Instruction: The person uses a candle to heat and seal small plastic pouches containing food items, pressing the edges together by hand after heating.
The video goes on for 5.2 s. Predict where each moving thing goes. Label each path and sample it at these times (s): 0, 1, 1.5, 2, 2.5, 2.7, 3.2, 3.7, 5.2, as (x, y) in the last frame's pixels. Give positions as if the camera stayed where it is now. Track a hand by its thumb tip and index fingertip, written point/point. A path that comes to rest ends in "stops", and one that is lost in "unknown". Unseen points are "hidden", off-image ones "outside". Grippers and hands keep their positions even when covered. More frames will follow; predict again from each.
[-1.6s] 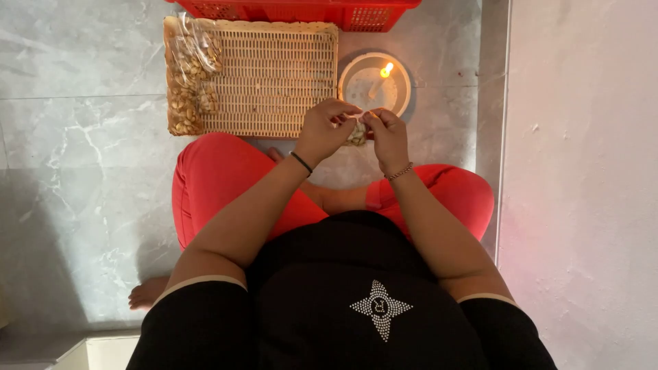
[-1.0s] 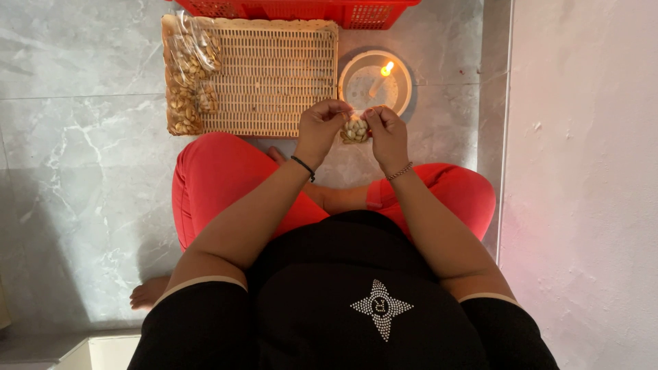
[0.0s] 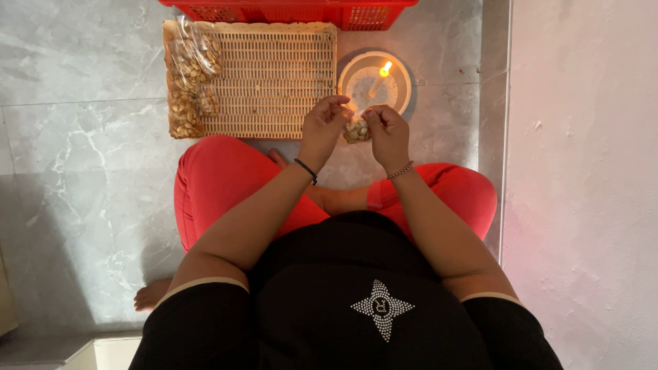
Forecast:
small clear pouch of nuts: (356, 127) (360, 123) (366, 117) (366, 111) (367, 110) (368, 111) (368, 110) (375, 110) (398, 106)
left hand: (347, 114)/(345, 99) (352, 110)/(349, 113) (357, 102)/(356, 105) (359, 97)/(354, 102) (360, 95)/(355, 101) (361, 95)/(356, 103) (360, 95)/(357, 102) (366, 95)/(364, 100) (385, 98)/(384, 100)
right hand: (369, 107)/(363, 116) (374, 109)/(372, 111) (378, 102)/(378, 104) (377, 95)/(375, 101) (379, 95)/(378, 101) (379, 96)/(378, 101) (379, 94)/(377, 100) (387, 93)/(385, 99) (409, 90)/(407, 95)

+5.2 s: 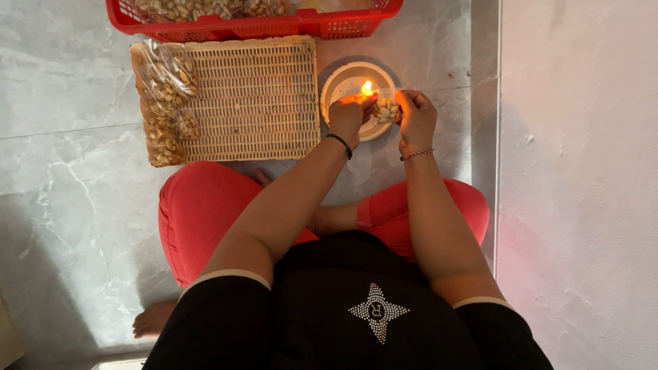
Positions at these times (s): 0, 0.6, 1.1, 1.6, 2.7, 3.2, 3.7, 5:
small clear pouch of nuts: (388, 108) (376, 110) (364, 114) (353, 130) (336, 154) (340, 143) (338, 152) (345, 140)
left hand: (375, 98)/(373, 99) (365, 95)/(364, 98) (354, 99)/(352, 104) (345, 111)/(343, 110) (336, 144)/(337, 140) (339, 135)/(338, 129) (342, 135)/(341, 135) (342, 145)/(336, 137)
right hand: (398, 93)/(396, 98) (389, 94)/(386, 98) (376, 98)/(374, 102) (366, 113)/(365, 114) (344, 142)/(343, 143) (352, 143)/(354, 134) (358, 133)/(354, 146) (349, 145)/(352, 140)

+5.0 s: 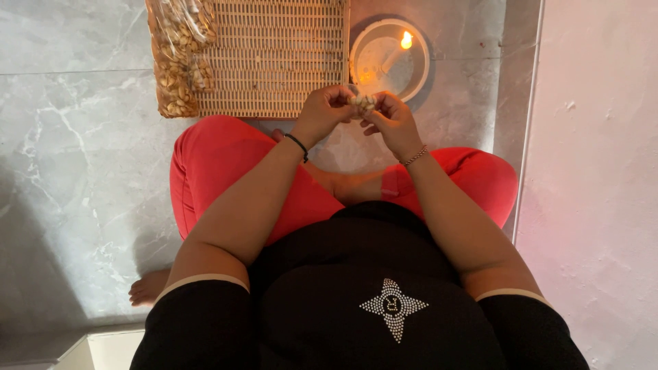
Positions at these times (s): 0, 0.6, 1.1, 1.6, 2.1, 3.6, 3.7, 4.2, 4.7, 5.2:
left hand: (361, 107)/(355, 100) (357, 106)/(352, 97) (361, 112)/(356, 104) (358, 106)/(355, 100) (354, 106)/(354, 90) (356, 102)/(351, 98) (352, 101)/(348, 102) (350, 88)/(350, 102) (353, 104)/(351, 98) (354, 94)/(354, 91)
right hand: (366, 110)/(368, 106) (366, 109)/(369, 104) (371, 109)/(374, 107) (364, 110)/(369, 106) (368, 106)/(372, 107) (360, 112)/(365, 112) (360, 113)/(367, 113) (359, 112)/(366, 106) (369, 100)/(369, 105) (378, 89)/(378, 96)

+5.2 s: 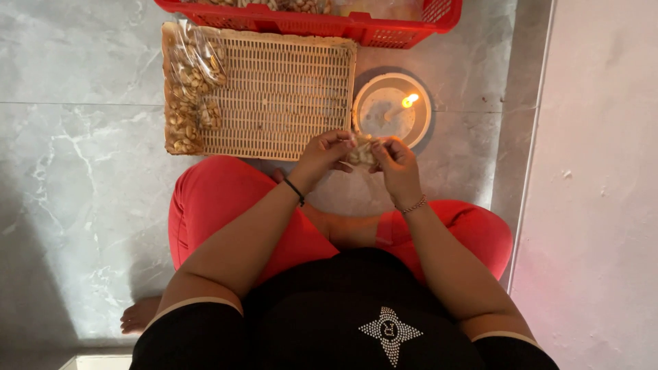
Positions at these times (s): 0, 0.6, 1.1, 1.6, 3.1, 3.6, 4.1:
small clear pouch of nuts: (361, 152) (355, 148) (355, 155) (308, 100) hidden hidden hidden
small clear pouch of nuts: (210, 113) (210, 113) (210, 113) (210, 113) hidden hidden (214, 92)
left hand: (353, 145)/(353, 140) (352, 149)/(353, 139) (360, 150)/(359, 144) (304, 105)/(300, 102) (218, 109)/(189, 79) (222, 112)/(220, 111) (217, 105)/(213, 98)
right hand: (377, 142)/(377, 148) (367, 153)/(373, 135) (363, 153)/(366, 152) (343, 164)/(342, 153) outside unknown

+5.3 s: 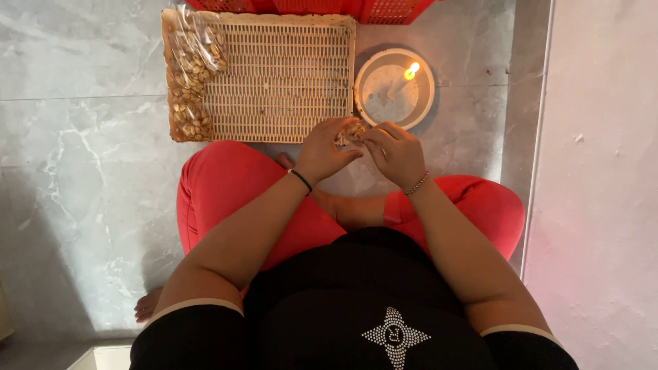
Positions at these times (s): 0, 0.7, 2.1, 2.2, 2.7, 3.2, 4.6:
small clear pouch of nuts: (350, 134) (347, 136) (359, 145) (358, 144) (361, 143) stops
left hand: (363, 152)/(356, 122) (364, 145)/(360, 134) (358, 135)/(356, 133) (356, 134)/(353, 132) (359, 130)/(355, 131) stops
right hand: (366, 139)/(366, 138) (368, 140)/(366, 138) (374, 138)/(376, 124) (371, 140)/(374, 125) (373, 133)/(371, 132) (375, 132)/(371, 133) (373, 131)/(370, 126)

